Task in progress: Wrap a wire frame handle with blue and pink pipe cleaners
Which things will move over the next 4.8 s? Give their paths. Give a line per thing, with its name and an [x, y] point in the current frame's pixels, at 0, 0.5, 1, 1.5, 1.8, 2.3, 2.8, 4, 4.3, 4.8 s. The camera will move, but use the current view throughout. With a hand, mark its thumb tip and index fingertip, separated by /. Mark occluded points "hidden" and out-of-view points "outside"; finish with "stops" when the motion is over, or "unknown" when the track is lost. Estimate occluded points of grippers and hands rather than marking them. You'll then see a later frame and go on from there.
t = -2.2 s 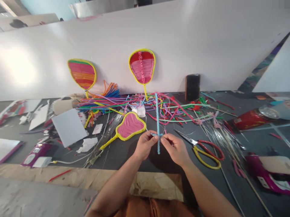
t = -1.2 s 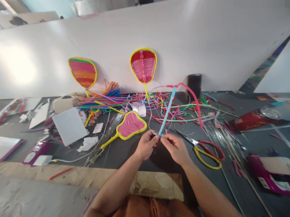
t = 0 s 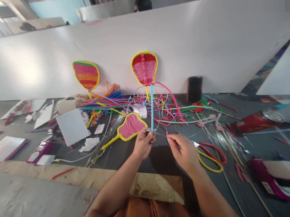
wire fan frame with blue and pink pipe cleaners: [152, 108] [154, 109] [158, 111] [169, 114] [170, 114] [171, 115] [164, 112] [173, 111] [171, 110] [149, 110]
left hand: [154, 132]/[151, 133] [155, 132]/[152, 131] [157, 134]/[155, 132] [162, 138]/[160, 137] [163, 139]/[161, 137] [163, 138]/[162, 138] [160, 135]/[158, 138] [157, 139]/[156, 141] [158, 139]/[155, 142] [149, 135]/[147, 138]
right hand: [170, 140]/[166, 138] [175, 139]/[170, 135] [166, 141]/[162, 139] [167, 138]/[165, 137] [164, 138]/[164, 141] [165, 137]/[164, 140] [165, 139]/[163, 143] [158, 123]/[160, 126] [154, 123]/[156, 124] [174, 129]/[173, 130]

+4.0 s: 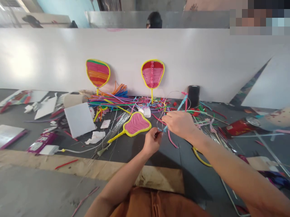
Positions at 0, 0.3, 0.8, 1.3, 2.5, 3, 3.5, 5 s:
wire fan frame with blue and pink pipe cleaners: [178, 110] [176, 109] [158, 107] [184, 118] [163, 110] [150, 110] [142, 112] [174, 113]
scissors with red and yellow handles: [199, 153] [199, 153] [199, 153] [199, 153] [199, 153] [198, 149] [189, 154] hidden
left hand: [162, 134]/[161, 136] [163, 134]/[160, 136] [158, 128]/[155, 132] [172, 140]/[166, 143] [160, 132]/[156, 135] [156, 132]/[154, 134] [153, 134]/[151, 135] [177, 137]/[174, 139]
right hand: [165, 119]/[166, 122] [161, 119]/[161, 121] [181, 123]/[178, 125] [169, 130]/[172, 134] [173, 131]/[170, 131] [206, 153]/[199, 146] [189, 152]/[184, 143] unknown

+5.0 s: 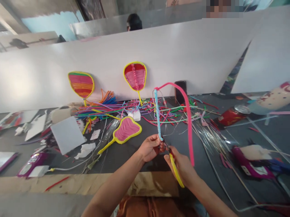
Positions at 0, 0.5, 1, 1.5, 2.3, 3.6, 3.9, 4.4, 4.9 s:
wire fan frame with blue and pink pipe cleaners: [158, 115] [150, 111] [151, 114] [157, 115] [155, 116] [156, 123] [157, 118] [149, 118] [153, 119]
scissors with red and yellow handles: hidden [180, 149] [184, 139] stops
left hand: [162, 140]/[161, 142] [157, 135]/[155, 137] [153, 138]/[152, 141] [156, 138]/[155, 141] [158, 140]/[157, 142] [159, 140]/[155, 133] [158, 140]/[155, 133] [156, 139]/[154, 135] [157, 140]/[156, 137]

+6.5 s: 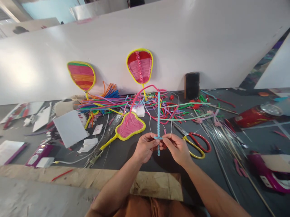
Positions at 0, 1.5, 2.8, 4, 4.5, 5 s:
left hand: [161, 140]/[157, 138] [162, 141]/[158, 140] [158, 137]/[158, 142] [159, 140]/[162, 143] stops

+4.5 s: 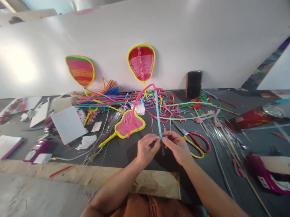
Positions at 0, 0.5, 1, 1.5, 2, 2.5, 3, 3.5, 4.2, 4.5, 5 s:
wire fan frame with blue and pink pipe cleaners: [158, 116] [163, 117] [166, 114] [165, 116] [167, 114] [175, 115] [161, 112] [158, 112] [166, 113] [165, 113] [163, 115]
left hand: [158, 140]/[161, 142] [160, 140]/[163, 142] [162, 141]/[162, 141] [161, 140]/[161, 142] [160, 139]/[160, 141] [160, 140]/[160, 143] [156, 133]/[154, 136] [160, 137]/[157, 135] [163, 140]/[161, 136] [163, 138]/[160, 136] [162, 138]/[161, 138]
right hand: [163, 138]/[163, 136] [164, 137]/[164, 140] [164, 137]/[163, 141] [164, 136]/[163, 140] [168, 135]/[163, 137] [164, 137]/[164, 138] [166, 135]/[167, 138] [165, 139]/[161, 134] stops

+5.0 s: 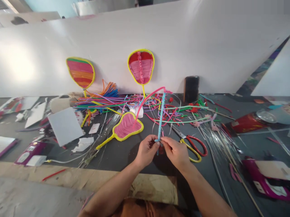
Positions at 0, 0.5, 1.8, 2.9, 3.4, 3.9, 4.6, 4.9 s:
wire fan frame with blue and pink pipe cleaners: [161, 118] [158, 116] [162, 124] [162, 123] [158, 121] [156, 121] [157, 122] [159, 123]
right hand: [163, 142]/[158, 139] [164, 141]/[163, 134] [162, 141]/[161, 143] [163, 141]/[161, 142] [164, 139]/[163, 138] [161, 141]/[163, 142] [161, 141]/[164, 141] [165, 139]/[165, 136]

